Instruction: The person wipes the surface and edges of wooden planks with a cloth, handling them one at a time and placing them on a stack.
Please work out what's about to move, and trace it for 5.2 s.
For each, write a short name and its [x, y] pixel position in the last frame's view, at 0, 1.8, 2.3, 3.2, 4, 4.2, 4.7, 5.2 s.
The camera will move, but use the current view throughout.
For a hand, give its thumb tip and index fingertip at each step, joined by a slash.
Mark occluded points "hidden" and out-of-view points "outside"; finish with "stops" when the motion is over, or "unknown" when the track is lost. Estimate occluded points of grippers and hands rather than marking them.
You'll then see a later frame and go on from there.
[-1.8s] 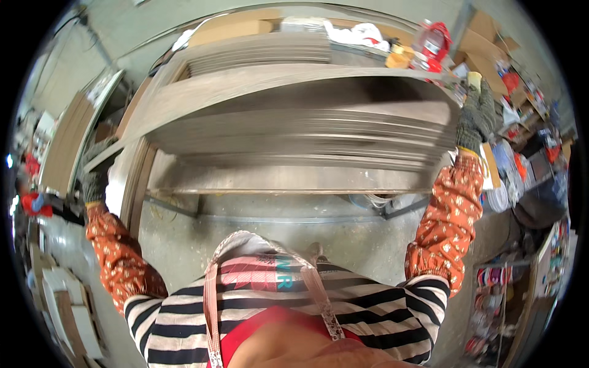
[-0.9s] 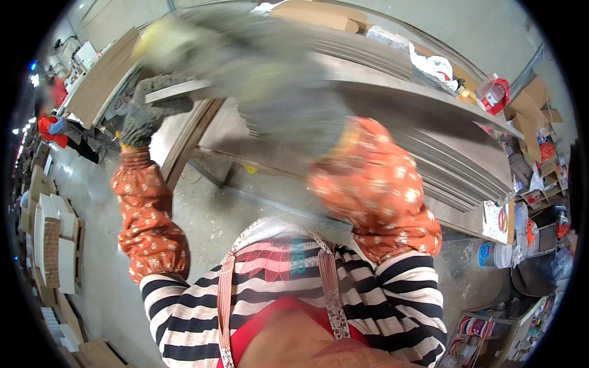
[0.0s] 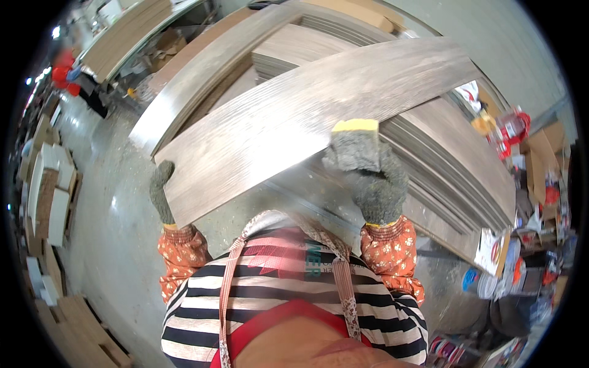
yellow sponge with wiping cloth: [355, 140] [290, 50] [440, 141] [463, 166] [492, 196] [515, 226] [514, 202] [506, 165]
long grey wood-grain plank: [308, 115] [307, 23] stops
left hand: [165, 177]/[166, 162] [181, 85]/[173, 85] [340, 51]/[347, 43] [333, 51]/[344, 47] [439, 118]/[442, 105] [439, 116]/[444, 104] [435, 115]/[440, 101] [397, 98]/[405, 83]
right hand: [376, 152]/[351, 130] [295, 80]/[288, 50] [425, 150]/[436, 130] [460, 174]/[468, 160] [491, 214]/[500, 200] [510, 229]/[518, 224] [515, 206]/[519, 200] [508, 166]/[510, 162]

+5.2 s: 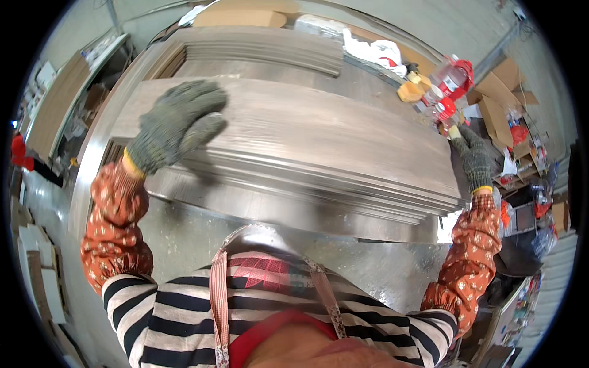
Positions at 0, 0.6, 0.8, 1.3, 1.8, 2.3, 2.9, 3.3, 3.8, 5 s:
yellow sponge with wiping cloth: [455, 133] [108, 91] [93, 105] [79, 150] [119, 35] [439, 120] [508, 35] [355, 37] [124, 89] [485, 93]
long grey wood-grain plank: [313, 129] [313, 129] [313, 129] [313, 129] [313, 129] [284, 122] [232, 134] [224, 139] [237, 134] [254, 106]
left hand: [215, 121]/[224, 92] [147, 190]/[138, 153] [175, 199]/[172, 170] [175, 209]/[171, 189] [158, 199]/[149, 157] [99, 190]/[88, 163] [32, 201]/[36, 184] [64, 197]/[68, 182] [61, 172]/[75, 167] [49, 179]/[45, 166]
right hand: [456, 135]/[459, 127] [104, 96]/[120, 75] [92, 111]/[94, 95] [88, 138]/[75, 137] [142, 34]/[120, 25] [431, 143]/[440, 124] [480, 74]/[489, 47] [362, 51]/[372, 30] [142, 107]/[128, 79] [484, 91]/[493, 90]

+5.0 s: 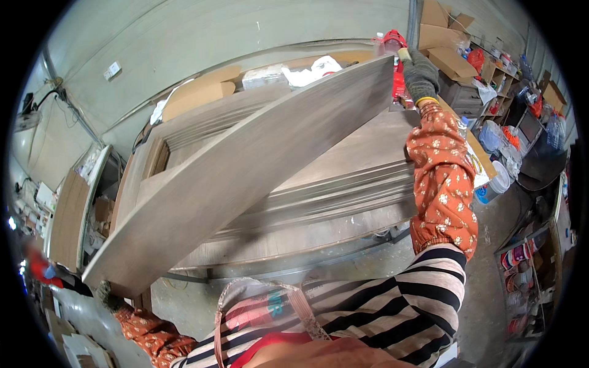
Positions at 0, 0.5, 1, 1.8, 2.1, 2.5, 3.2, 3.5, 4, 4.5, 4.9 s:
yellow sponge with wiping cloth: [404, 55] [376, 74] [363, 68] [155, 311] [143, 322] [149, 317] [248, 241] [270, 238] [176, 291] [153, 292] [172, 220]
long grey wood-grain plank: [253, 166] [251, 141] [245, 167] [199, 234] [176, 253] [182, 240] [221, 213] [231, 212] [156, 264] [131, 270] [132, 242]
left hand: [101, 271]/[93, 262] [118, 280]/[122, 270] [147, 307]/[145, 292] [141, 300]/[127, 286] [137, 290]/[123, 274] [142, 276]/[140, 252] [155, 276]/[160, 259] [182, 293]/[172, 281] [159, 339]/[159, 329] [152, 344]/[149, 337] [134, 306]/[130, 303]
right hand: [401, 54]/[409, 48] [375, 77]/[376, 65] [358, 69]/[363, 60] [176, 322]/[164, 314] [158, 341]/[147, 340] [157, 308]/[144, 317] [235, 246]/[230, 213] [264, 249]/[259, 209] [172, 294]/[164, 265] [152, 287]/[147, 280] [175, 228]/[171, 204]

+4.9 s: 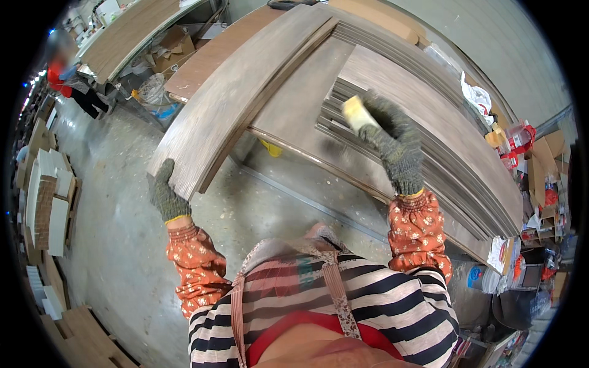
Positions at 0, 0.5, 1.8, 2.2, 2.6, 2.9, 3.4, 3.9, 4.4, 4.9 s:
yellow sponge with wiping cloth: [357, 114] [350, 75] [515, 228] [522, 239] [524, 245] [525, 203] [516, 173] [463, 103] [348, 48] [348, 77]
long grey wood-grain plank: [235, 87] [373, 44] stops
left hand: [169, 162]/[160, 154] [255, 104]/[240, 77] [349, 63]/[356, 54] [320, 54]/[322, 41] [462, 151]/[476, 132] [466, 165]/[477, 154] [469, 164]/[479, 150] [423, 133]/[431, 109] [429, 141]/[434, 132] [441, 153]/[444, 143]
right hand: [361, 126]/[366, 99] [352, 103]/[349, 75] [509, 231]/[521, 221] [519, 240]/[525, 236] [523, 246]/[526, 243] [527, 204]/[527, 203] [517, 173]/[518, 170] [464, 106]/[465, 99] [355, 52]/[348, 41] [369, 67]/[345, 57]

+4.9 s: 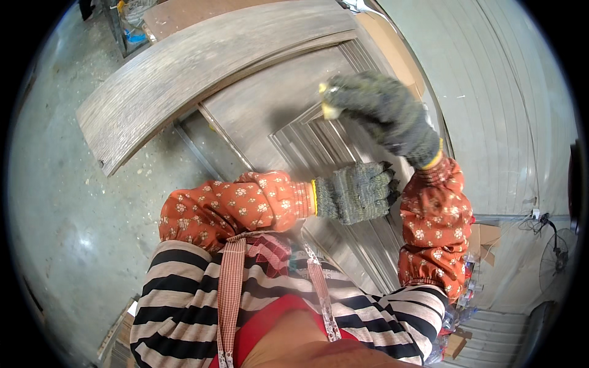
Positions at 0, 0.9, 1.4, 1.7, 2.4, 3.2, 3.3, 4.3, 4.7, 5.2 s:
yellow sponge with wiping cloth: [329, 100] [442, 280] [442, 268] [456, 281] [438, 293] [268, 60] [280, 71] [422, 109] [313, 14] [344, 23]
long grey wood-grain plank: [368, 149] [368, 149] [364, 170] [394, 156] [353, 164] [357, 158] [358, 162] [376, 107] [335, 53] [351, 70]
left hand: [375, 207]/[382, 200] [324, 58]/[338, 50] [313, 34]/[316, 28] outside [270, 33]/[282, 16] [289, 61]/[304, 56] [281, 56]/[299, 50] [309, 70]/[308, 60] [332, 70]/[327, 73] [334, 83]/[336, 94]
right hand: [354, 102]/[340, 81] [440, 277]/[443, 275] [442, 269]/[446, 268] [450, 278]/[454, 276] [437, 297]/[443, 300] [256, 100]/[267, 70] [265, 113]/[277, 82] [425, 120]/[430, 97] [320, 16]/[318, 6] [349, 28]/[348, 17]

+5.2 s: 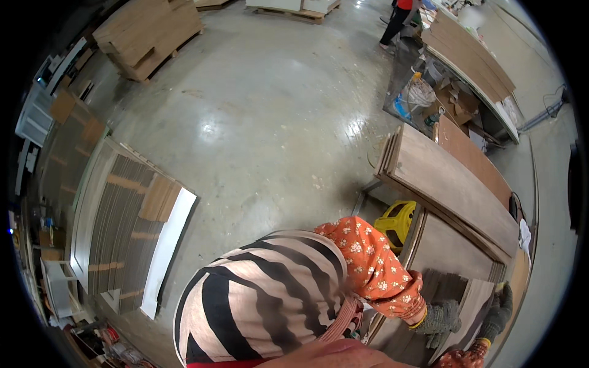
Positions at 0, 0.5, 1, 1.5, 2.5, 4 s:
yellow sponge with wiping cloth: [500, 288] outside outside [506, 292] hidden outside
long grey wood-grain plank: [469, 322] [460, 344] [428, 359] outside outside outside
left hand: [451, 333]/[444, 339] [453, 313]/[471, 296] [437, 311]/[454, 314] [463, 296]/[474, 290] [478, 206]/[479, 200] [389, 248]/[396, 240]
right hand: [498, 295]/[507, 284] outside outside [479, 306]/[504, 296] unknown

